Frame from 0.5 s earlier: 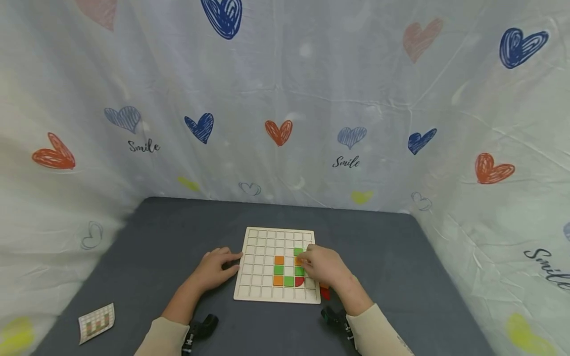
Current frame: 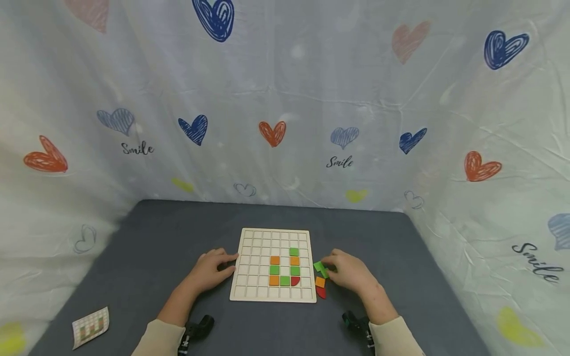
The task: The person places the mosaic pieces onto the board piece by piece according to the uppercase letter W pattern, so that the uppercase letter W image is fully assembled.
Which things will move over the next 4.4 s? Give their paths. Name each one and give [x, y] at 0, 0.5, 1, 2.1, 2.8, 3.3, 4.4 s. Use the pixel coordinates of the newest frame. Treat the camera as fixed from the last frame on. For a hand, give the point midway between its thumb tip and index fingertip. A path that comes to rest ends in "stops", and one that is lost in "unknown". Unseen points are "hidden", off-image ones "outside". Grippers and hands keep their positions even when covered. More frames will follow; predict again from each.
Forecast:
green square tile: [324, 273] [326, 273] [323, 269] [267, 274] [261, 281] stops
right hand: [322, 269] [327, 276] [323, 272] [268, 278] [264, 281] [261, 281] [319, 298]

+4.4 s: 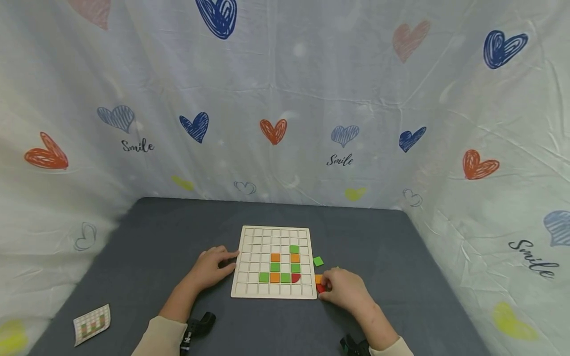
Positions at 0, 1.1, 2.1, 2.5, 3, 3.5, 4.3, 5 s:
red quarter-circle tile: [321, 288] [285, 266] [252, 276] stops
green square tile: [337, 272] [337, 272] [337, 272] [337, 272] [337, 272] [337, 271] [337, 270] [299, 257]
right hand: [319, 295] [282, 270] [250, 284] [250, 282] [262, 279] [309, 270] [340, 279] [300, 262]

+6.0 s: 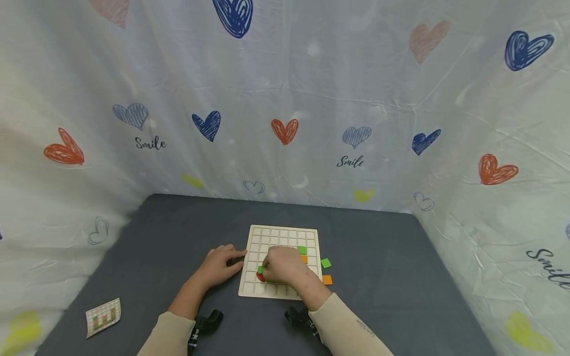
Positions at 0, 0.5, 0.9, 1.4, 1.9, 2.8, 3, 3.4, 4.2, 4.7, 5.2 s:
orange square tile: [327, 280] [327, 280] [327, 280] [328, 279] [319, 267] [264, 259] stops
green square tile: [326, 263] [326, 263] [326, 263] [326, 263] [326, 263] [326, 263] [326, 263] [326, 263] [326, 262] [319, 257] [292, 253]
right hand: [267, 273] [261, 267] [308, 259] [325, 282] [317, 272] [261, 260] [259, 259] [262, 257] [326, 264] [318, 259] [290, 256]

